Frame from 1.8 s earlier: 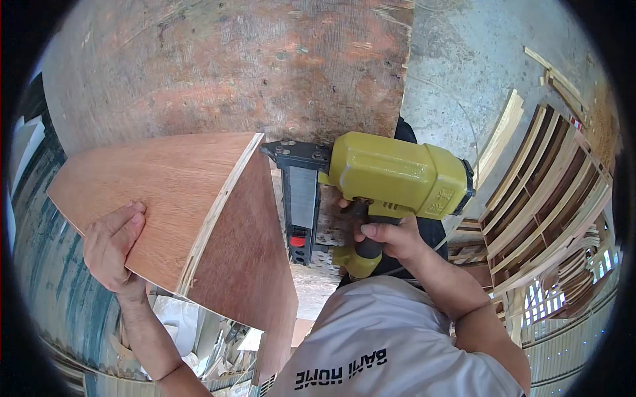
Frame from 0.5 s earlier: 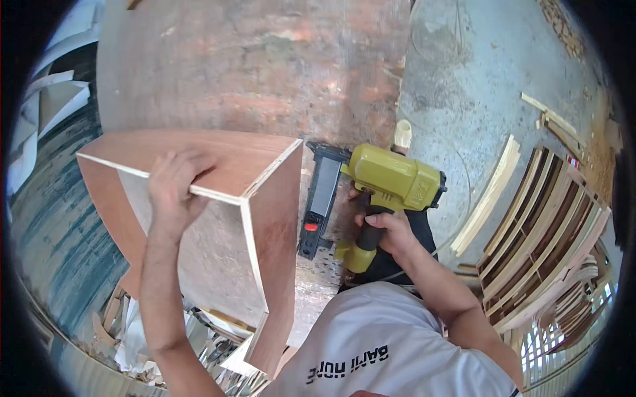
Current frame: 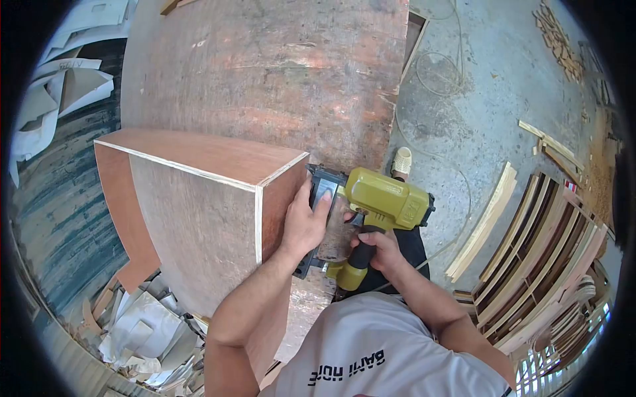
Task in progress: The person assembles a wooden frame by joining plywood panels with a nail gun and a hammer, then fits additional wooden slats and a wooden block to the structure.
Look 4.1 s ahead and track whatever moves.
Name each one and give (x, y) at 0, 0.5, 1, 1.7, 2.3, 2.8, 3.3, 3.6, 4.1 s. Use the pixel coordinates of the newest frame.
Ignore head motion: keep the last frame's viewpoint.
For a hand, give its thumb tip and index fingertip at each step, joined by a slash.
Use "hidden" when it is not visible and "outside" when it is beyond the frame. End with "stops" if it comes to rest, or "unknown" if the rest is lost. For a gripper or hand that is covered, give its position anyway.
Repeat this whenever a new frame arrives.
U-shaped plywood frame: (194, 156) (194, 156) (194, 156) (194, 156) (194, 156) (145, 154) (156, 191) (157, 209) (129, 210)
yellow-green nail gun: (370, 208) (365, 208) (370, 211) (363, 215) (372, 111) (336, 31) stops
left hand: (327, 194)/(314, 176) (328, 194)/(310, 178) (331, 197)/(312, 181) (319, 209)/(297, 186) (228, 331)/(215, 305) (256, 369)/(250, 369) (310, 387)/(304, 390) (345, 395)/(339, 396) (330, 379)/(330, 387)
right hand: (363, 237)/(356, 212) (358, 234)/(351, 212) (359, 234)/(354, 214) (351, 243)/(346, 216) (369, 120)/(362, 114) (215, 222)/(219, 184) (298, 214)/(304, 200) (316, 207)/(327, 195) (206, 154)/(223, 122)

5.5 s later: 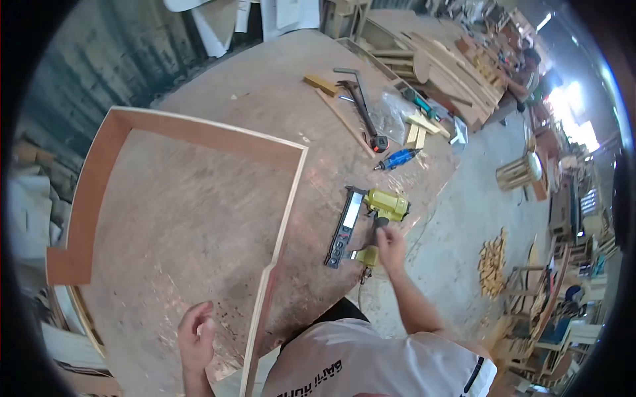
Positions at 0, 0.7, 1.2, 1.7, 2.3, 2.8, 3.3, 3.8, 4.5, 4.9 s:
U-shaped plywood frame: (209, 136) (229, 121) (233, 129) (228, 131) (222, 133) (216, 136) (223, 138) (218, 139) stops
dark claw hammer: (362, 109) (360, 106) (353, 167) (323, 204) (316, 201) (308, 223) (322, 219) (308, 233) (283, 237) (298, 231)
left hand: (213, 322)/(205, 305) (276, 156)/(277, 145) (274, 152)/(278, 145) (276, 153)/(276, 146) (274, 153)/(272, 148) (276, 155)/(269, 149) (273, 152)/(266, 146) (270, 154)/(262, 147) (270, 153)/(264, 147) (271, 150)/(267, 143)
right hand: (379, 231)/(382, 227) (362, 121)/(370, 117) (354, 159)/(346, 161) (317, 191)/(317, 192) (312, 187)/(310, 192) (316, 188)/(309, 193) (322, 189)/(316, 195) (306, 188)/(299, 194) (285, 216)/(283, 225) (300, 207)/(294, 214)

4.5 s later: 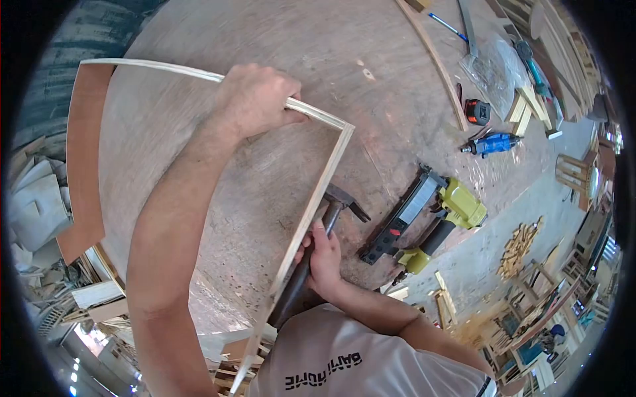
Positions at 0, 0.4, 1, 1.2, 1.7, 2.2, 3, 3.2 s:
U-shaped plywood frame: (209, 76) (212, 75) (213, 72) (207, 71) (187, 71) (180, 60) (180, 60) (82, 283)
dark claw hammer: (310, 253) (333, 239) (362, 215) (347, 222) (395, 171) (436, 94) stops
left hand: (300, 118)/(288, 103) (301, 112)/(294, 96) (287, 117)/(277, 104) (285, 112)/(273, 99) (287, 115)/(282, 94) (166, 347)/(155, 336) (193, 342)/(192, 338) (146, 310)/(146, 305)
right hand: (318, 221)/(312, 235) (343, 209)/(332, 214) (366, 178)/(354, 180) (341, 180)/(331, 184) (382, 142)/(387, 138) (320, 296)/(321, 284) (269, 350)/(271, 341) (256, 351)/(252, 348)

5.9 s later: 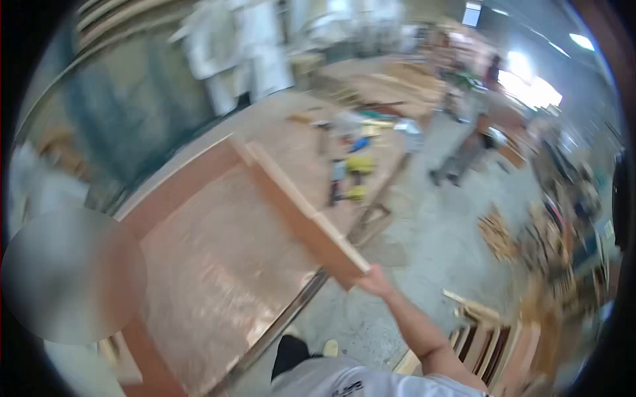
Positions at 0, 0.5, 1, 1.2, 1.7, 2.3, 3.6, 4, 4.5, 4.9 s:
U-shaped plywood frame: hidden (147, 177) (134, 187) (135, 197) (135, 197) hidden hidden hidden hidden hidden

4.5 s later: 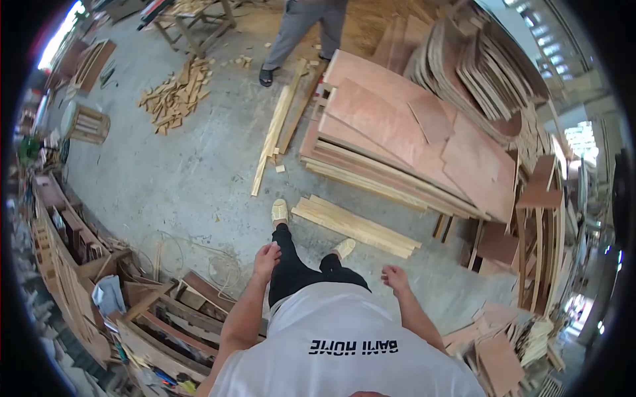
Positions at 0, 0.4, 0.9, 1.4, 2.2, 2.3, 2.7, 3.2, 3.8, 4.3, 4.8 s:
long brown wooden slat: hidden hidden hidden hidden hidden hidden hidden hidden (354, 185) (354, 196) (354, 222)
long pale wooden slat: (371, 187) (371, 187) (371, 187) (371, 187) (371, 187) (371, 187) (371, 187) (361, 185) (349, 212) stops
left hand: (274, 244)/(276, 245) (255, 274)/(258, 277) (256, 249)/(261, 251) (253, 261)/(255, 266) (287, 278)/(278, 289) (301, 273)/(290, 278) (392, 164)/(409, 152) (385, 155)/(403, 140) (384, 156)/(403, 142) (382, 156)/(401, 142) (390, 164)/(406, 152)
right hand: (384, 266)/(382, 268) (376, 222)/(378, 221) (354, 202)/(358, 199) (373, 236)/(375, 235) (359, 262)/(356, 264) (359, 249)/(356, 251) (354, 209)/(353, 211) (361, 189)/(366, 183) (357, 191)/(362, 183) (356, 196)/(358, 192) (355, 222)/(357, 216)

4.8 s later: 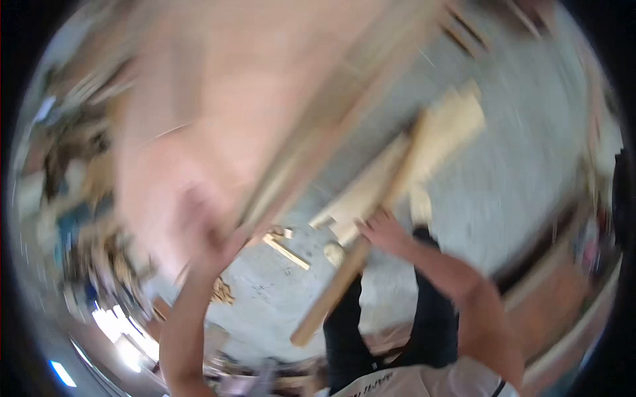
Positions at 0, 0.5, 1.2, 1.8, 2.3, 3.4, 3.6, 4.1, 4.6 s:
long brown wooden slat: (368, 238) (416, 312) (274, 368) outside outside hidden hidden hidden hidden
left hand: (237, 227)/(203, 203) outside (439, 372)/(443, 368) outside outside unknown
right hand: (369, 235)/(361, 225) (409, 302)/(394, 302) (326, 366)/(309, 362) outside outside unknown

